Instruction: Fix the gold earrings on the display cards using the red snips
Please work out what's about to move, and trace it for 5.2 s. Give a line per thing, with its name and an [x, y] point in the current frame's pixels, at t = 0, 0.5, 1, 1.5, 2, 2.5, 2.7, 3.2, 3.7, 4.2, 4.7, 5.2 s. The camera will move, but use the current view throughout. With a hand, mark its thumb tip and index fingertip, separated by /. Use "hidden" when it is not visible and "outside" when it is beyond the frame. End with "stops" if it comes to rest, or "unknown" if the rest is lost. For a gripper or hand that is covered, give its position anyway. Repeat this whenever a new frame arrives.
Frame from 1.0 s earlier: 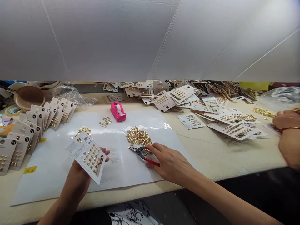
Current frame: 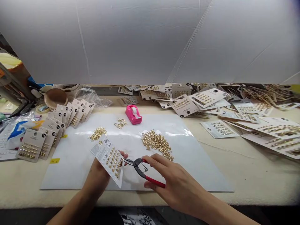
red-handled snips: [142, 169] [140, 170] [136, 170] [175, 133] [176, 136] stops
gold earring display card: [108, 159] [108, 163] [107, 165] [99, 157] [104, 131] [104, 133] [104, 133] [105, 135] [106, 136] [108, 138] [109, 139] [110, 141]
left hand: [123, 160]/[124, 154] [119, 161]/[123, 155] [117, 161]/[121, 155] [116, 158]/[114, 149] [117, 135]/[115, 130] [115, 137]/[115, 133] [116, 137]/[116, 133] [117, 137]/[117, 135] [118, 139]/[117, 136] [120, 143]/[121, 137] [120, 144]/[121, 136] [119, 145]/[120, 140]
right hand: [148, 180]/[140, 161] [147, 180]/[138, 162] [144, 178]/[135, 164] [170, 140]/[176, 133] [153, 140]/[149, 141] [130, 145]/[127, 149] [129, 144]/[128, 148] [127, 141]/[125, 143] [131, 144]/[130, 146] [124, 140]/[122, 142] [122, 141]/[120, 143] [121, 142]/[119, 145]

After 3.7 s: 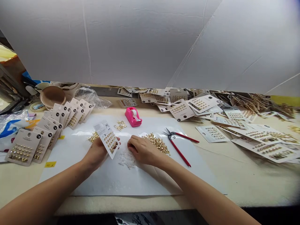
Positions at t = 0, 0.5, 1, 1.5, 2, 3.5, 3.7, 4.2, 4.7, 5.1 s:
gold earring display card: [107, 138] [109, 140] [110, 142] [111, 143] [113, 144] [108, 122] [105, 123] [108, 123] [114, 124] [127, 137]
left hand: [120, 142]/[119, 138] [122, 146]/[123, 140] [122, 147]/[122, 139] [120, 148]/[121, 142] [121, 148]/[122, 145] [104, 133]/[99, 130] [106, 134]/[101, 132] [109, 135]/[105, 132] [110, 136]/[106, 133] [118, 144]/[113, 140]
right hand: [131, 146]/[130, 149] [126, 143]/[124, 146] [123, 144]/[121, 147] [123, 145]/[120, 148] [120, 147]/[119, 149] [129, 121]/[127, 122] [122, 130]/[123, 132] [112, 136]/[113, 140] [130, 123]/[130, 128] [120, 147]/[112, 144]

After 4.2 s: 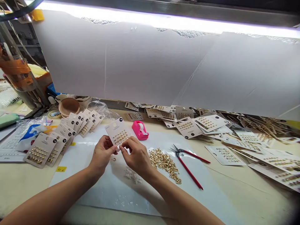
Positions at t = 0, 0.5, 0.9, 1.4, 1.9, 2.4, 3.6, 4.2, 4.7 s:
red-handled snips: [185, 158] [185, 158] [185, 158] [185, 158] [185, 158] [185, 158] [181, 159] [163, 156] [164, 157]
gold earring display card: [119, 133] [125, 135] [138, 148] [125, 147] [113, 146] [113, 147] [113, 147] [114, 149] [114, 150]
left hand: [119, 145]/[115, 142] [121, 146]/[117, 143] [129, 154]/[124, 149] [128, 152]/[126, 150] stops
right hand: [122, 146]/[123, 150] [140, 135]/[140, 140] [131, 157]/[122, 154] [127, 150]/[128, 152] [156, 146]/[152, 148] [154, 149]/[152, 152] [181, 165]/[174, 152] [166, 166]/[159, 154] [166, 167]/[159, 154]

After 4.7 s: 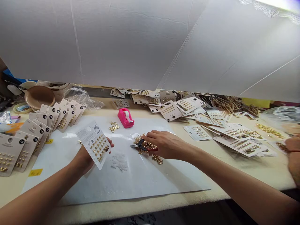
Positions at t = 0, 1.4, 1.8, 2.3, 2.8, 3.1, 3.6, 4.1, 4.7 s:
red-handled snips: [144, 147] [125, 153] [126, 155] [126, 156] [123, 156] [125, 151] [159, 131] [161, 136] [161, 136]
gold earring display card: [94, 144] [98, 143] [99, 145] [101, 146] [100, 146] [98, 144] [90, 135] [91, 136] [94, 139]
left hand: [108, 145]/[108, 141] [110, 146]/[111, 143] [112, 150]/[112, 146] [114, 153]/[112, 148] [113, 152]/[112, 148] [110, 148]/[111, 145] [105, 142]/[103, 137] [106, 143]/[104, 138] [108, 145]/[107, 141]
right hand: [149, 151]/[142, 140] [128, 164]/[125, 147] [129, 168]/[126, 151] [129, 167]/[126, 153] [127, 165]/[123, 153] [129, 161]/[125, 142] [154, 133]/[161, 131] [126, 149]/[122, 152] [121, 144]/[120, 146]

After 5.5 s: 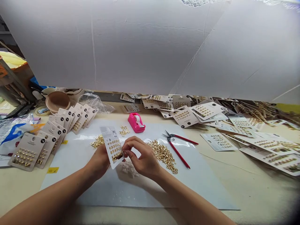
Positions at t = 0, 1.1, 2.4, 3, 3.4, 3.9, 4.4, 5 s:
gold earring display card: [112, 146] [112, 146] [123, 137] [110, 139] [35, 132] [39, 140] [62, 143] [105, 162]
left hand: [127, 154]/[128, 150] [126, 156]/[126, 151] [115, 143]/[111, 143] [100, 147]/[98, 144] [22, 141]/[21, 137] [47, 145]/[31, 131] [41, 139]/[67, 130] [99, 158]/[114, 157]
right hand: [128, 150]/[125, 152] [127, 152]/[124, 154] [135, 144]/[131, 147] [130, 148]/[125, 150] [126, 152]/[123, 154] [124, 152]/[121, 154] [124, 152]/[120, 156] [127, 159]/[117, 152]

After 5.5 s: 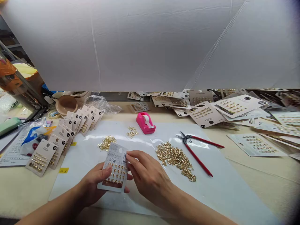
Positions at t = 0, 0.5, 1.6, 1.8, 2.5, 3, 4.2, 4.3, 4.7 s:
gold earring display card: [115, 167] [114, 166] [110, 169] [117, 172] [120, 171] [116, 170] [44, 146] stops
left hand: [113, 166]/[126, 165] [111, 163]/[125, 163] [108, 167]/[120, 168] [117, 175]/[127, 174] [123, 176]/[130, 167] [115, 171]/[126, 171] [55, 156]/[47, 144] [54, 161]/[43, 149] [55, 161]/[45, 144]
right hand: [134, 164]/[124, 157] [131, 160]/[126, 158] [137, 158]/[130, 159] [130, 165]/[124, 164] [129, 164]/[125, 166] [138, 152]/[138, 157] unknown

